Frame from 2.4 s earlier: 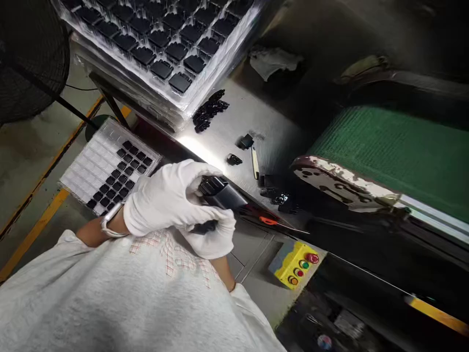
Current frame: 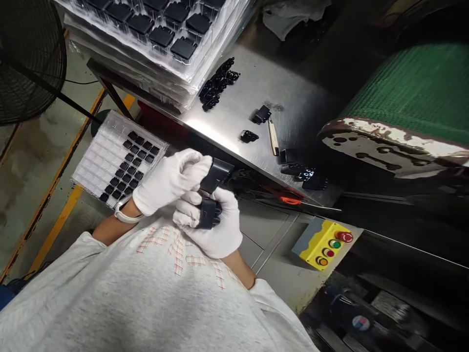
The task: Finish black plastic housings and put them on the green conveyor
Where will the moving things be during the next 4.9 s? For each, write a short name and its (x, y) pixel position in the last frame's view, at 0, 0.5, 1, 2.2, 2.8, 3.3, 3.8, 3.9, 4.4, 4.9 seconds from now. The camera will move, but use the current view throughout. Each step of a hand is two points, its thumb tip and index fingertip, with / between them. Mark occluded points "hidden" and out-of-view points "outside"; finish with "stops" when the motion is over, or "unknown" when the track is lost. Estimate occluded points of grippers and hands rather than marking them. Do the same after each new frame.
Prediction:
black plastic housing: (215, 175) (208, 172) (202, 175) hidden hidden hidden hidden hidden hidden hidden
black plastic housing: (208, 213) (203, 213) (197, 212) (177, 187) (189, 170) (202, 151) (234, 111) (235, 111) (237, 110) (239, 110)
black plastic housing: (262, 114) (262, 114) (262, 114) (262, 114) (262, 114) (262, 114) (262, 114) (262, 111) (378, 88) (397, 87)
left hand: (213, 158)/(200, 174) (211, 188)/(199, 169) (205, 189)/(199, 156) (152, 178)/(155, 175) (147, 170)/(151, 164) (209, 144)/(210, 145) (241, 114)/(236, 112) (238, 113)/(234, 110) unknown
right hand: (209, 189)/(202, 195) (202, 187)/(196, 196) (195, 188)/(196, 189) (174, 189)/(173, 186) (185, 193)/(186, 194) (194, 155)/(202, 137) (273, 121)/(278, 109) (271, 114)/(273, 103) (451, 51)/(450, 27) (463, 51)/outside

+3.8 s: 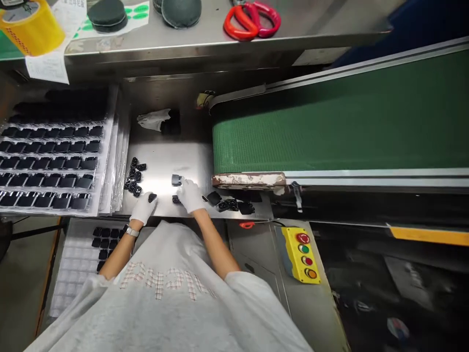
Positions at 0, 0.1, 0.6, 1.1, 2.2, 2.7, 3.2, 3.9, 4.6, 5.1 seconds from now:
black plastic housing: (152, 198) (153, 195) (155, 194) (156, 193) (181, 188) (181, 194) (166, 200) (155, 194) hidden hidden
black plastic housing: (177, 180) (175, 181) (190, 193) (199, 185) (177, 191) (175, 193) (181, 194) (167, 189) (181, 196) (198, 202)
right hand: (178, 193)/(178, 183) (177, 186)/(174, 178) (182, 200)/(179, 183) (191, 192)/(188, 174) (180, 194)/(177, 189) (178, 197)/(175, 193) (178, 198)/(177, 193) (176, 195)/(166, 191) (172, 204)/(176, 181) (186, 207)/(195, 183)

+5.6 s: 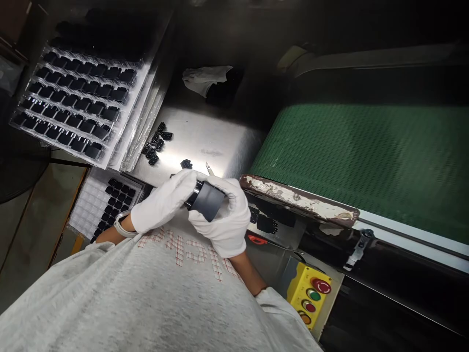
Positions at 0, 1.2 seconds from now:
black plastic housing: (207, 199) (197, 191)
right hand: (182, 205)/(204, 181) (201, 198)/(200, 196)

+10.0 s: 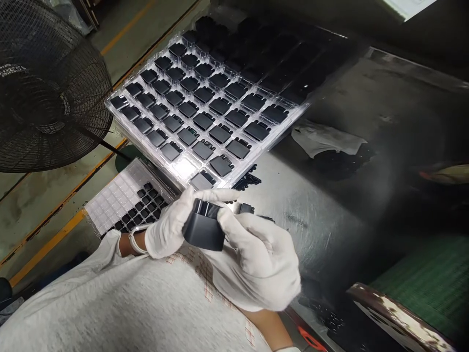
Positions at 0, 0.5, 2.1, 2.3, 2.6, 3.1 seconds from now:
black plastic housing: (205, 225) (232, 215) (202, 202) (204, 181) (186, 171) (184, 164)
left hand: (196, 176)/(235, 210) (218, 195)/(228, 209) (193, 178)/(199, 184) (171, 176)/(176, 173) (154, 171)/(158, 169) (149, 154)/(152, 151)

